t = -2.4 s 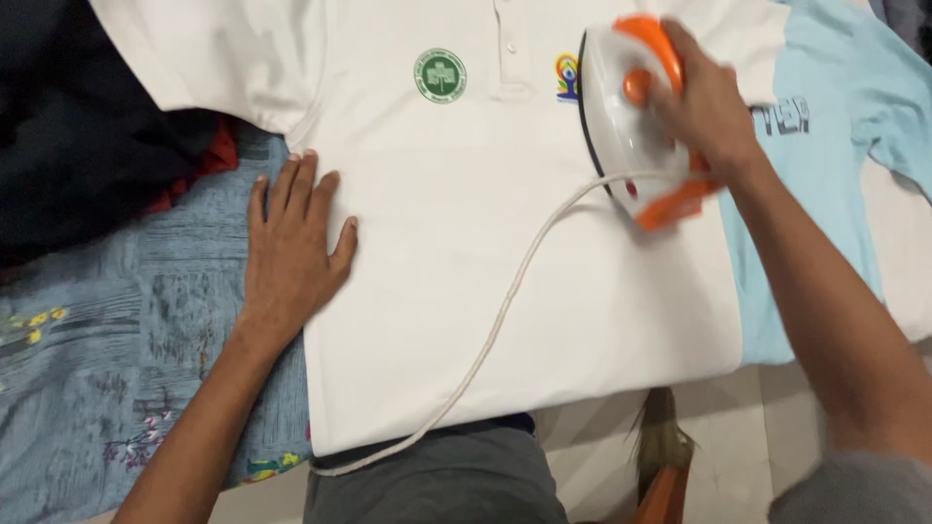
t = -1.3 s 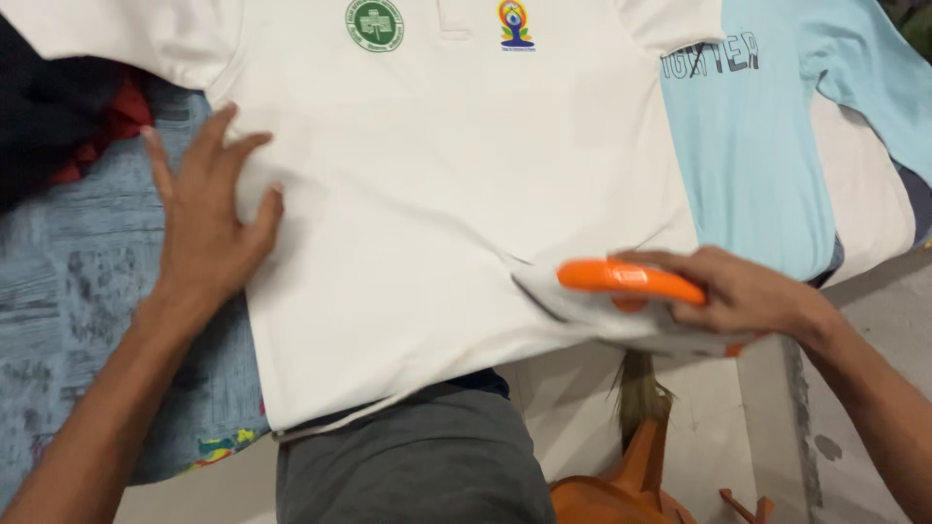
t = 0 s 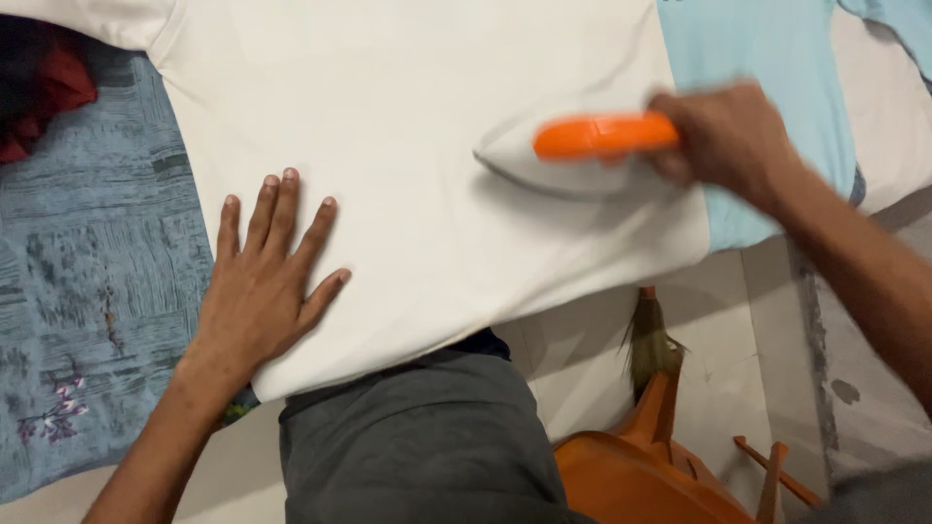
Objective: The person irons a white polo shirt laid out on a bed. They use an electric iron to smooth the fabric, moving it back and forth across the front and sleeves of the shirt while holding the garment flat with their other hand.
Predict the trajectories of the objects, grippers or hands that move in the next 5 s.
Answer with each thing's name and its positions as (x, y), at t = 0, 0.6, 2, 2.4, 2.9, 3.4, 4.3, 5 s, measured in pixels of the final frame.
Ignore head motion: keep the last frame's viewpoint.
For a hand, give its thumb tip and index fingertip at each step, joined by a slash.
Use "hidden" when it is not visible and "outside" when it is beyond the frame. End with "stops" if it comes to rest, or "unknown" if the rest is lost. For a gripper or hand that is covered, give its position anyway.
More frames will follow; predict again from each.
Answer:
white and orange electric iron: (604, 157) (665, 280) (682, 224) (457, 132) (446, 291) (405, 160) (246, 196) (222, 220)
left hand: (345, 274)/(330, 200) (332, 275)/(317, 205) (300, 320)/(277, 232) (285, 364)/(247, 270) (274, 372)/(241, 278) (268, 383)/(233, 292) (270, 380)/(208, 320) (279, 373)/(279, 359)
right hand: (658, 140)/(654, 127) (695, 303)/(689, 293) (710, 232)/(725, 216) (438, 101)/(466, 102) (470, 310)/(480, 296) (400, 156)/(398, 136) (211, 149)/(225, 146) (197, 138)/(208, 169)

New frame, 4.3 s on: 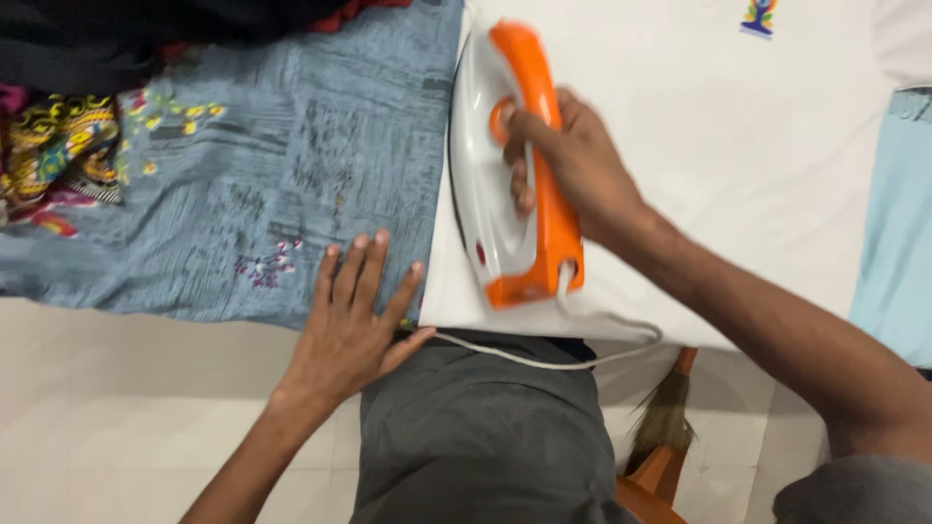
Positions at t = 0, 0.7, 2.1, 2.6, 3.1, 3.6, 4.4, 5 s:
white and orange electric iron: (513, 167) (495, 183) (854, 343) (794, 333) (876, 362) (930, 385) (909, 352) (842, 222)
left hand: (432, 331)/(417, 260) (420, 325)/(419, 312) (498, 409)/(485, 355) (568, 314)/(582, 238) (567, 314)/(577, 237) (569, 312)/(580, 237) (620, 320)/(641, 251) (616, 315)/(639, 248)
right hand: (512, 117)/(513, 118) (530, 109)/(504, 135) (926, 326)/(880, 314) (845, 314)/(799, 311) outside/(894, 335) outside outside (897, 185)/(889, 188)

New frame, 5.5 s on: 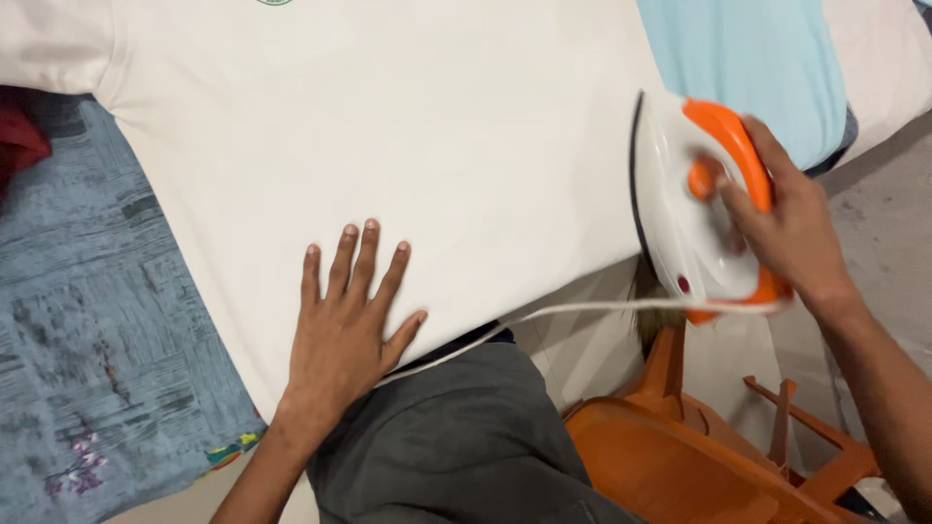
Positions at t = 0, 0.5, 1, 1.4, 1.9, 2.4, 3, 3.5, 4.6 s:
white and orange electric iron: (706, 207) (590, 109) outside outside outside outside outside outside outside
left hand: (424, 313)/(404, 243) (306, 179)/(264, 100) (293, 141)/(250, 74) (292, 135)/(247, 66) (293, 142)/(249, 72) (290, 146)/(245, 77) (291, 153)/(246, 82) stops
right hand: (721, 187)/(749, 118) (586, 64)/outside outside outside outside outside unknown

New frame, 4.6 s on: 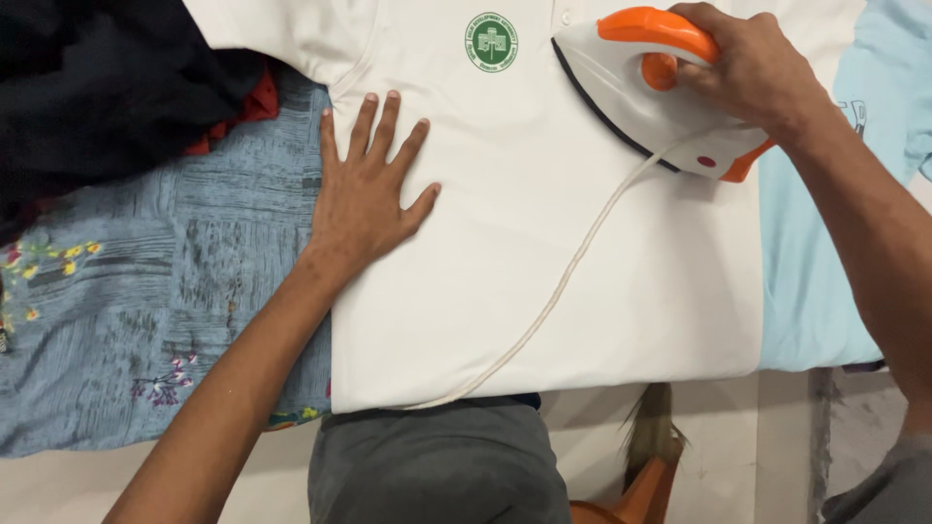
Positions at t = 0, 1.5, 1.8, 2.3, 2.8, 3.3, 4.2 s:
white and orange electric iron: (667, 90) hidden (699, 66) (719, 183) (712, 389) (738, 323) (714, 195)
left hand: (435, 187)/(422, 121) (432, 178)/(419, 111) (435, 181)/(422, 115) (438, 177)/(425, 111) (440, 174)/(427, 107) (565, 344)/(592, 294) (553, 341)/(577, 283)

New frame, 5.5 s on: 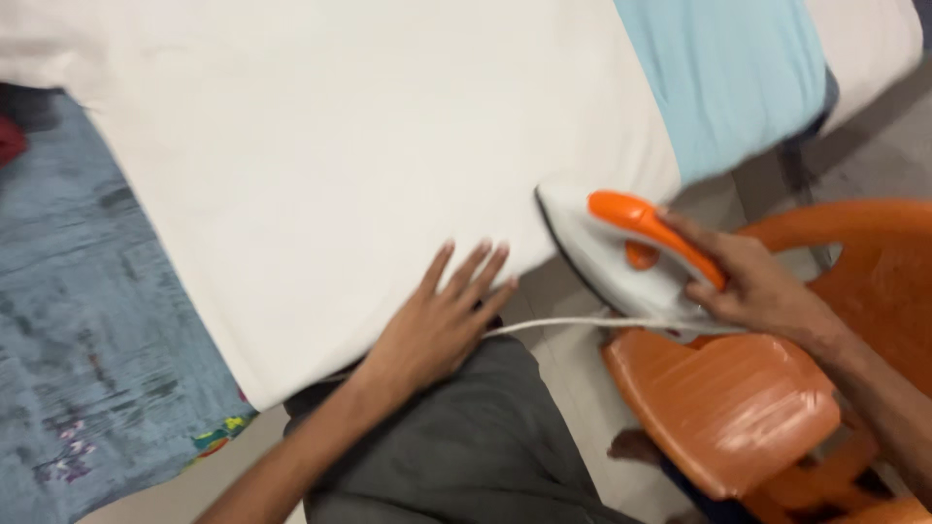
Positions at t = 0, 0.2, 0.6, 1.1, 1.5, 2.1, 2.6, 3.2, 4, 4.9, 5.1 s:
white and orange electric iron: (641, 265) (516, 252) (292, 309) (249, 187) (305, 262) (256, 248) (288, 204) (454, 222) (583, 148) (696, 269) (628, 177)
left hand: (491, 331)/(516, 276) (393, 400)/(407, 346) (293, 446)/(279, 393) (276, 427)/(250, 365) (262, 444)/(233, 375) (249, 351)/(190, 294) (238, 373)/(186, 314) (229, 381)/(180, 318) (296, 285)/(247, 221) (391, 318)/(359, 236) (430, 281)/(412, 206)
right hand: (694, 295)/(666, 216) (589, 258)/(498, 222) (355, 277)/(214, 315) (303, 167)/(151, 117) (363, 260)/(274, 235) (325, 238)/(172, 187) (349, 195)/(230, 154) (518, 220)/(424, 188) (633, 172)/(588, 87) (727, 298)/(740, 203) (672, 197)/(662, 95)

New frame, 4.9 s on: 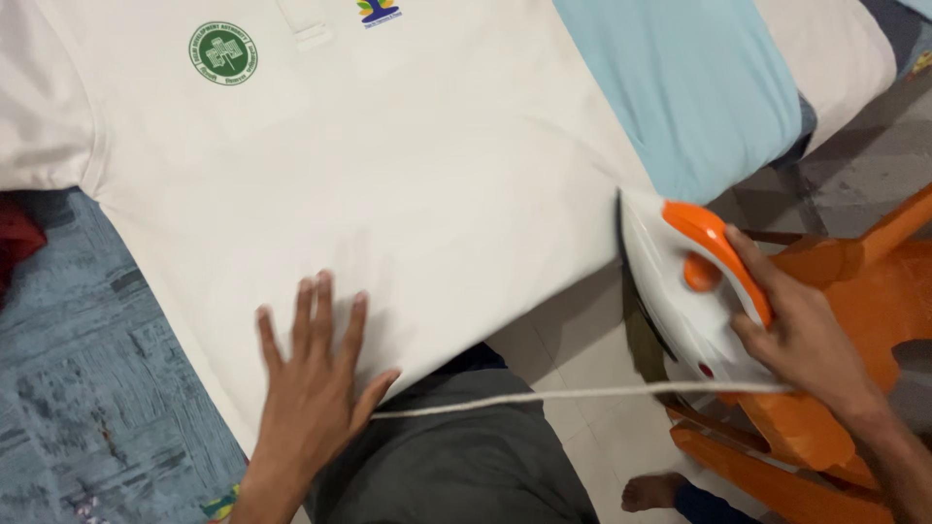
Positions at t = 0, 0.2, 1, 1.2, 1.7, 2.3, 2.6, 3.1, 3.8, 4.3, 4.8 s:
white and orange electric iron: (696, 291) (619, 208) (650, 205) (621, 179) (560, 87) (664, 248) (679, 252) (612, 210) (507, 339) (398, 205) (349, 260)
left hand: (395, 368)/(356, 291) (431, 326)/(407, 254) (430, 324)/(418, 262) (427, 328)/(417, 264) (429, 340)/(420, 276) (533, 368)/(544, 322) (540, 421)/(536, 398) outside/(271, 512) outside (284, 368)/(199, 308) (283, 370)/(217, 313)
right hand: (730, 318)/(733, 223) (664, 225)/(645, 126) (683, 225)/(679, 118) (655, 201)/(650, 92) (592, 73)/outside (694, 260)/(694, 165) (712, 272)/(718, 176) (666, 225)/(625, 144) (585, 338)/(475, 370) (454, 187)/(340, 138) (418, 242)/(301, 207)

